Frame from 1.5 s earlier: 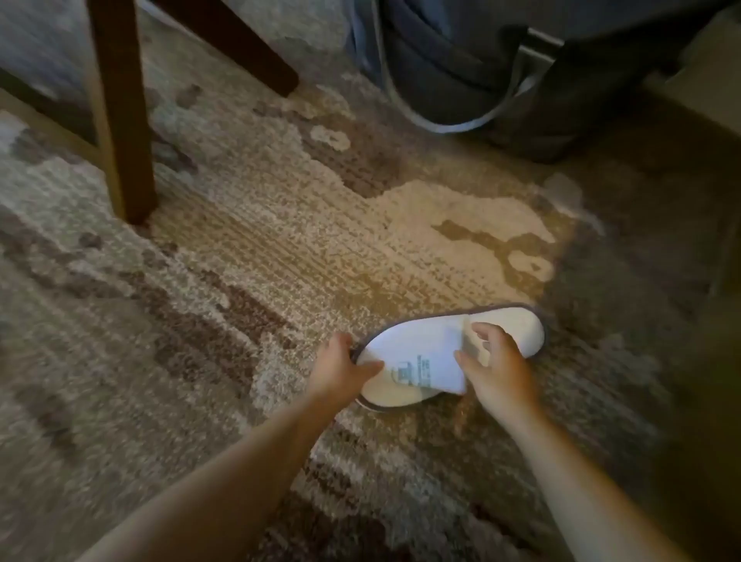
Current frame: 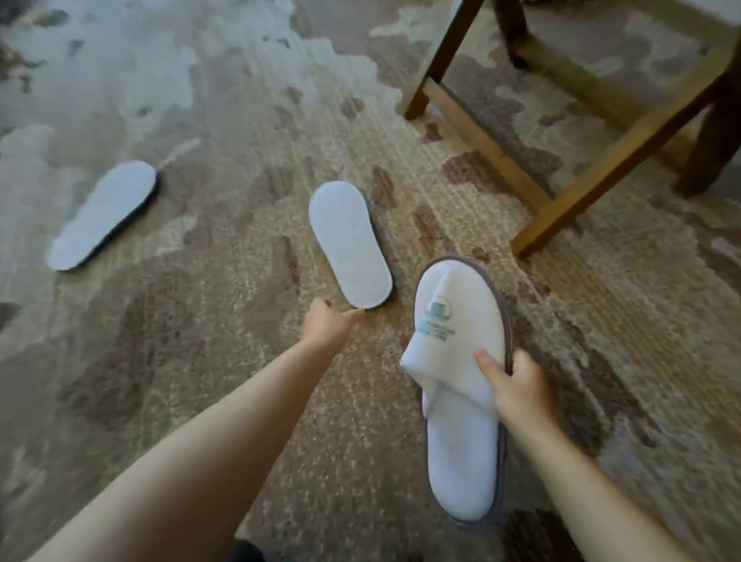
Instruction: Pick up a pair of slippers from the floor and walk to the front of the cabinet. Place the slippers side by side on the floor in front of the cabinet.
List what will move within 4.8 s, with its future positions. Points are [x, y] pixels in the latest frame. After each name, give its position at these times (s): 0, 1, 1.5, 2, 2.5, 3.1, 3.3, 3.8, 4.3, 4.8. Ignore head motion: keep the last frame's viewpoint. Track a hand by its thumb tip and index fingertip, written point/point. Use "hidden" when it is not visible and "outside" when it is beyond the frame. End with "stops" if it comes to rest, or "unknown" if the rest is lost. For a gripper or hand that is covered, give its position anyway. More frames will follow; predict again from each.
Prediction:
white slipper with gray trim: [461, 388] [368, 287] hidden hidden hidden hidden hidden hidden hidden hidden
white slipper with gray trim: [350, 243] [282, 217] hidden hidden hidden hidden hidden hidden hidden hidden
left hand: [362, 304]/[326, 298] [287, 280]/[271, 269] unknown
right hand: [472, 348]/[485, 365] [384, 270]/[393, 273] unknown

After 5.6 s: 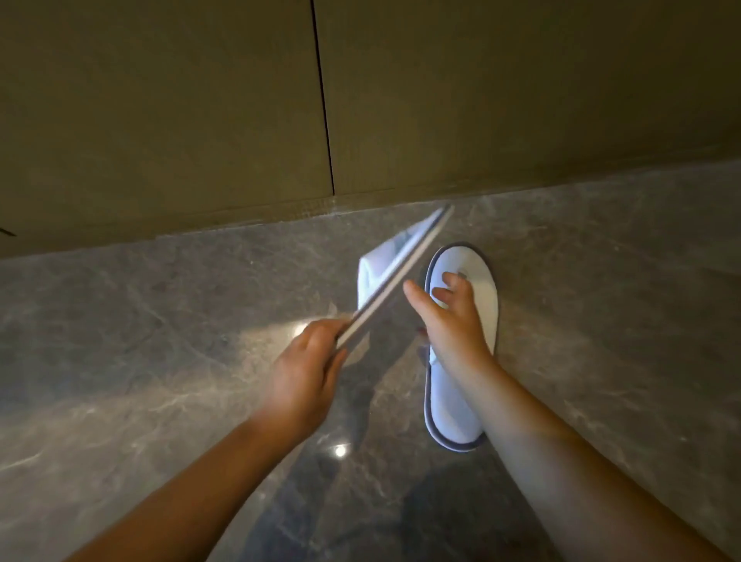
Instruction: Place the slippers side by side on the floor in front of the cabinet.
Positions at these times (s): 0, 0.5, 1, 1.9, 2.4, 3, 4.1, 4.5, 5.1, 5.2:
white slipper with gray trim: [461, 345] [461, 345] [461, 345] [461, 345] [461, 345] [461, 345] [493, 327] [593, 292] [718, 268] [723, 262]
white slipper with gray trim: [382, 284] [360, 339] [321, 335] [369, 328] [404, 303] [399, 300] [407, 285] stops
left hand: [347, 346]/[351, 324] [322, 324]/[296, 301] [308, 317]/[296, 315] [358, 323]/[353, 321] [343, 333]/[324, 302] [327, 381]/[308, 318] [435, 374]/[427, 332] [602, 335]/[564, 299] [719, 312]/[675, 287] [718, 312]/[679, 287]
right hand: [401, 284]/[429, 270] [375, 305]/[397, 278] [422, 343]/[457, 309] [354, 376]/[407, 320] [377, 360]/[426, 307] [370, 358]/[405, 309] [475, 380]/[518, 374] [617, 346]/[641, 336] [690, 332]/outside [687, 334]/outside

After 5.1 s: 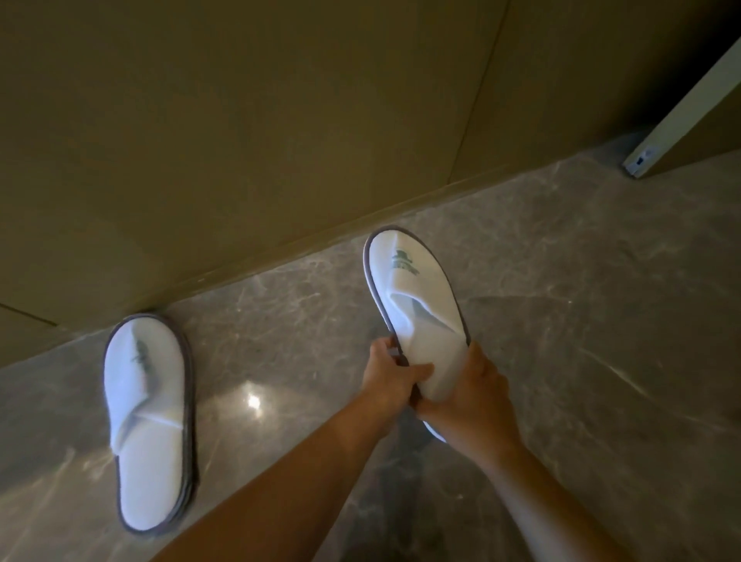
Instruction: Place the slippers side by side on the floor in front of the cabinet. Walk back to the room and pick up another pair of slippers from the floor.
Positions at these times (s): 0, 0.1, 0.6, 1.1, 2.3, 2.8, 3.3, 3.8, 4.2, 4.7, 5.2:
white slipper with gray trim: [420, 321] [436, 309] [422, 303] [409, 298] [403, 296] stops
left hand: [432, 366]/[406, 341] [439, 361]/[419, 337] [375, 399]/[351, 338] [370, 402]/[352, 339] unknown
right hand: [402, 397]/[462, 338] [421, 391]/[476, 333] [429, 361]/[449, 310] [419, 348]/[441, 305] unknown

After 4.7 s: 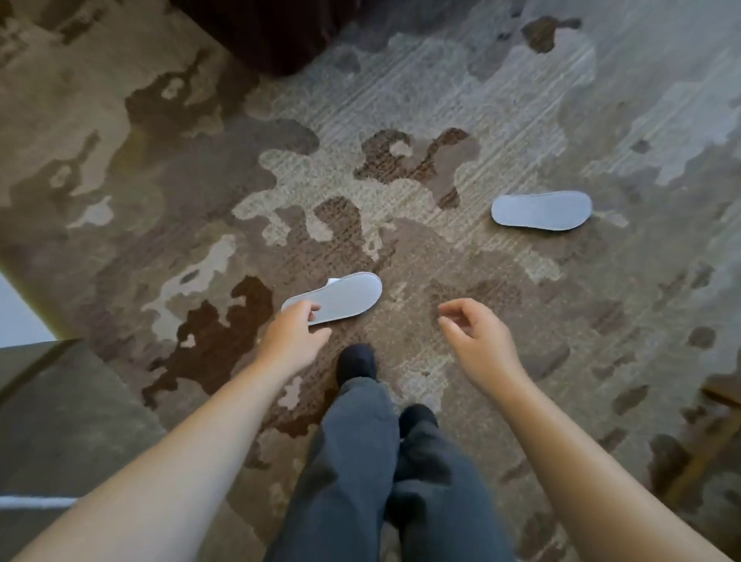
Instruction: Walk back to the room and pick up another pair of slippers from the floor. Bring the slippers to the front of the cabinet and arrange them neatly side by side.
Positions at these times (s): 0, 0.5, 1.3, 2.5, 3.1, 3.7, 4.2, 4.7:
white slipper with gray trim: [333, 299] [333, 299] [369, 259] [488, 199] outside outside hidden hidden
white slipper with gray trim: [541, 211] [541, 211] [541, 211] [557, 222] outside outside hidden hidden
left hand: [328, 323]/[318, 304] [344, 295]/[332, 274] [370, 248]/[370, 243] [478, 183]/[481, 179] outside unknown
right hand: [440, 311]/[435, 301] [400, 292]/[407, 276] [416, 266]/[421, 254] [526, 206]/[530, 200] outside unknown

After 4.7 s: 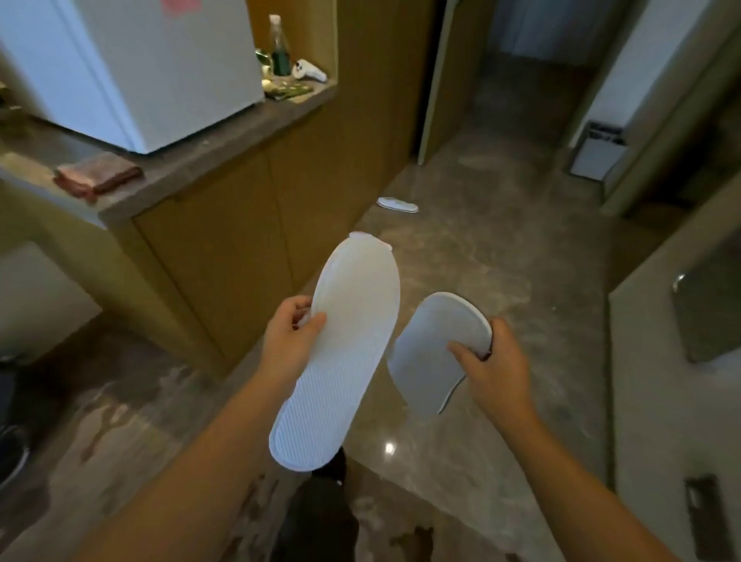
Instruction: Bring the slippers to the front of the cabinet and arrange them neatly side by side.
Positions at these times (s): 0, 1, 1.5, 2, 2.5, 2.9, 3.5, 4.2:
white slipper with gray trim: [338, 352] [460, 134] [419, 135] [396, 183] [381, 222] [381, 223] [372, 235] [376, 233]
white slipper with gray trim: [437, 351] [502, 137] [445, 137] [410, 187] [393, 224] stops
left hand: [321, 307]/[319, 299] [449, 116]/[446, 118] [407, 127]/[405, 127] [386, 181]/[385, 178] [372, 219]/[373, 216] [372, 218]/[374, 214] [370, 237]/[368, 241] [373, 231]/[359, 237]
right hand: [449, 341]/[468, 331] [509, 121]/[515, 116] [449, 118]/[450, 116] [411, 172]/[411, 169] [388, 207]/[387, 199] [375, 209]/[372, 203] [368, 218]/[365, 216] [370, 218]/[370, 214]

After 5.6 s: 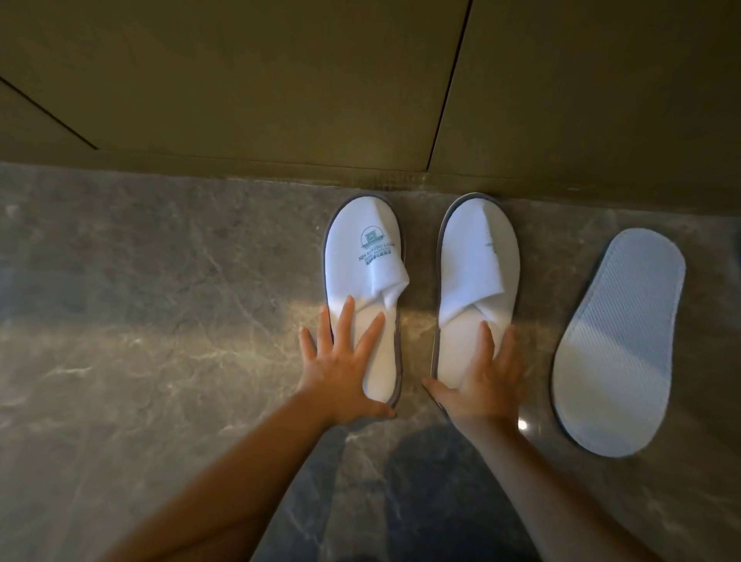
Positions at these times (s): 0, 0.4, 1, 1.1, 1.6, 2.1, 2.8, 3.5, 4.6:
white slipper with gray trim: [621, 342] [621, 342] [621, 342] [621, 342] [621, 342] [613, 341] outside [704, 380] [597, 326]
left hand: [397, 401]/[377, 309] [389, 392]/[373, 304] [387, 391]/[371, 305] [387, 391]/[372, 305] [424, 380]/[415, 294] [495, 387]/[494, 320] [679, 313]/[661, 287] [706, 362]/[636, 285] [503, 390]/[495, 320]
right hand: [419, 375]/[481, 318] [422, 378]/[480, 317] [422, 380]/[474, 318] [422, 380]/[475, 317] [467, 358]/[523, 318] [609, 377]/[630, 375] outside outside [564, 376]/[629, 332]

